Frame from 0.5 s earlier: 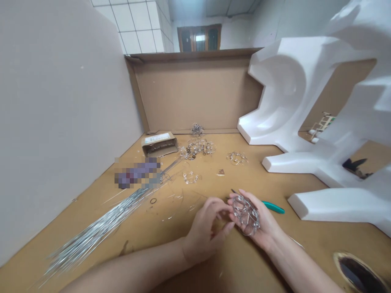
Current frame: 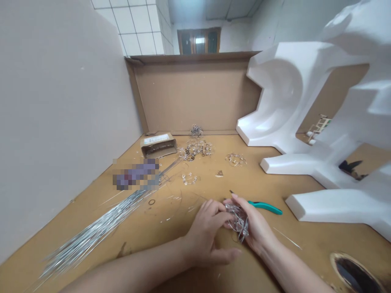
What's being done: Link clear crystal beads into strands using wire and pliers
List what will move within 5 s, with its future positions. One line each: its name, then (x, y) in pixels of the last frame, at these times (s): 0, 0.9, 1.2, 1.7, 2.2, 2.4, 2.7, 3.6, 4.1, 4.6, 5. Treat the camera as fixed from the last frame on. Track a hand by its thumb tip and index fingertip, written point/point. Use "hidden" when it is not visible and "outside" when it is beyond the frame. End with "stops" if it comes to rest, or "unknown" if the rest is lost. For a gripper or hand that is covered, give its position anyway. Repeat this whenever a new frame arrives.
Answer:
crystal bead and wire ring ornament: (237, 221) (233, 210) (233, 211) (230, 209) (232, 207) (237, 204) (233, 213) (237, 218) (235, 223) (234, 227) (235, 207)
left hand: (240, 248)/(237, 224) (232, 218)/(235, 208) (235, 222)/(235, 209) (233, 215)/(229, 209) (224, 205)/(227, 198) (219, 198)/(225, 193) (221, 224)/(232, 216) (224, 220)/(226, 213) (227, 211)/(230, 208) (229, 214)/(226, 212) (222, 201)/(217, 198)
right hand: (232, 195)/(228, 202) (232, 191)/(228, 198) (232, 191)/(231, 202) (233, 200)/(233, 200) (236, 200)/(236, 199) (240, 197)/(238, 196) (234, 205)/(233, 204) (232, 204)/(232, 208) (228, 211)/(229, 215) (229, 211)/(228, 215) (236, 199)/(236, 199)

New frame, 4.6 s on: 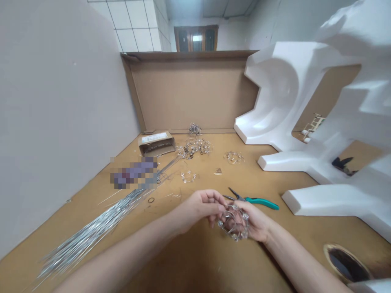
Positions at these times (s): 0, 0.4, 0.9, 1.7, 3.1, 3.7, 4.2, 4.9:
crystal bead and wire ring ornament: (233, 222) (234, 204) (228, 206) (230, 215) (225, 213) stops
left hand: (229, 209)/(226, 208) (222, 197)/(217, 195) (227, 219)/(223, 197) (237, 239)/(220, 185) (214, 192)/(216, 199) (211, 183)/(225, 199) (214, 188)/(225, 202) (218, 196)/(226, 202)
right hand: (228, 207)/(227, 212) (235, 196)/(234, 196) (230, 198)/(233, 197) (232, 202)/(228, 195) (234, 193)/(224, 196) (229, 203)/(226, 190) stops

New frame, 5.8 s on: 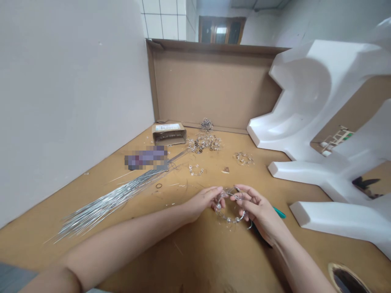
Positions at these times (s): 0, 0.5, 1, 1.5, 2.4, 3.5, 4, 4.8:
crystal bead and wire ring ornament: (232, 208) (231, 207) (228, 212) (226, 214) (225, 212) (223, 213) (228, 210) (234, 204)
left hand: (224, 187)/(228, 199) (222, 187)/(225, 198) (222, 189)/(222, 201) (222, 189)/(222, 203) (219, 188)/(218, 199) (221, 190)/(222, 202) (224, 191)/(229, 195) (218, 186)/(229, 192)
right hand: (237, 200)/(236, 188) (242, 191)/(235, 188) (236, 192)/(231, 192) (232, 194)/(228, 205) (239, 193)/(229, 197) (217, 216)/(219, 198) (224, 210)/(227, 195) (235, 203)/(238, 192)

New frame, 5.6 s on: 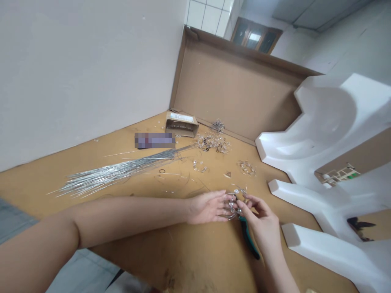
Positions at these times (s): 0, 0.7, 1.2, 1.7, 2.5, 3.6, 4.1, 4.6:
crystal bead and wire ring ornament: (235, 204) (224, 208) (225, 206) (225, 207) (267, 170) (262, 171) stops
left hand: (226, 190)/(237, 200) (223, 184)/(237, 195) (221, 182)/(236, 194) (222, 182)/(237, 194) (214, 178)/(226, 187) unknown
right hand: (240, 202)/(244, 199) (227, 214)/(226, 205) (228, 212)/(227, 203) (227, 213)/(226, 203) (274, 164)/(277, 166) (262, 164)/(262, 166) (268, 162)/(269, 162) (272, 163)/(273, 162)

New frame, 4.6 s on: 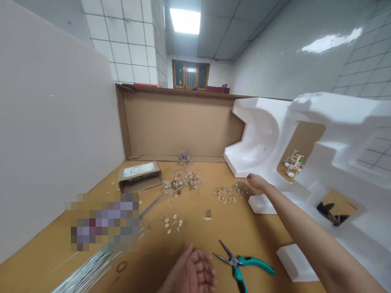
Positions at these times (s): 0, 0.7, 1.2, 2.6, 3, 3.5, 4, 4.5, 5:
crystal bead and wire ring ornament: (241, 190) (241, 190) (241, 190) (241, 190) (241, 190) (244, 190) (242, 179) (248, 234) (243, 240)
teal-handled pliers: (237, 265) (237, 265) (238, 268) (261, 255) stops
left hand: (195, 243)/(209, 262) (213, 273)/(212, 292) unknown
right hand: (244, 180)/(245, 177) (238, 229)/(233, 223) outside/(235, 257) (218, 274)/outside (220, 271)/(223, 290) unknown

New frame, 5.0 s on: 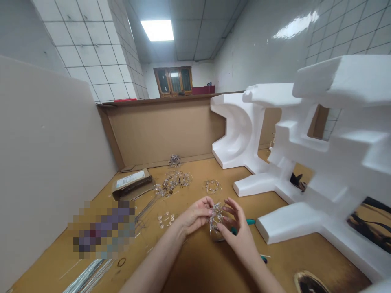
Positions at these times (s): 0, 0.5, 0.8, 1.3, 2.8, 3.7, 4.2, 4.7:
crystal bead and wire ring ornament: (219, 218) (221, 224) (218, 224) (216, 220) (224, 229) (225, 237) (213, 239) (213, 235)
left hand: (213, 213)/(212, 206) (218, 218)/(215, 212) (216, 214)/(213, 210) (214, 212)/(212, 207) (219, 225)/(221, 221) (224, 229)/(221, 225) (212, 224)/(209, 225) (214, 223)/(211, 221)
right hand: (220, 222)/(228, 201) (215, 229)/(225, 201) (220, 220)/(219, 213) (218, 230)/(220, 210) (216, 234)/(224, 204) (225, 236)/(223, 223) (227, 227)/(227, 232) (219, 231)/(225, 232)

